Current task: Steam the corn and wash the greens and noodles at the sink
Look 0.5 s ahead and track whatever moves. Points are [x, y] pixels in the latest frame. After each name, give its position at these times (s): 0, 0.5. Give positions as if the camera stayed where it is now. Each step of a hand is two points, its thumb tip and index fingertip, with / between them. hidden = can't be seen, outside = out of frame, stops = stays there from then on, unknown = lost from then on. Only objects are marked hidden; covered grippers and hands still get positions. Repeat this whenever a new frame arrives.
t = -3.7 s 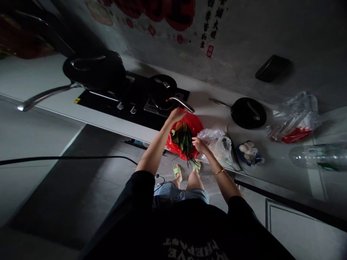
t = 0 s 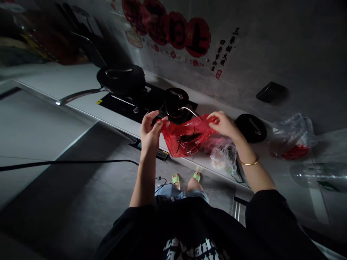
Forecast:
right hand: [210, 125]/[207, 120] [173, 136]/[177, 137]

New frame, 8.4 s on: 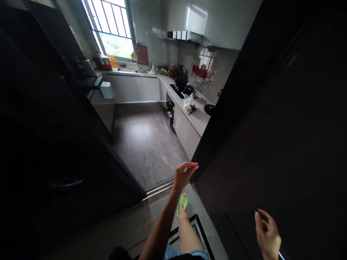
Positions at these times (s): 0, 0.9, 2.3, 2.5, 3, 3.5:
leafy greens with bagged noodles: [190, 108] [190, 108] [192, 101] [192, 100] [201, 95] [206, 95]
left hand: [197, 166]/[198, 165] [168, 92]/[168, 95] [190, 98]/[191, 98] [190, 94]/[191, 95] [192, 107]/[194, 106] [202, 113]/[205, 112]

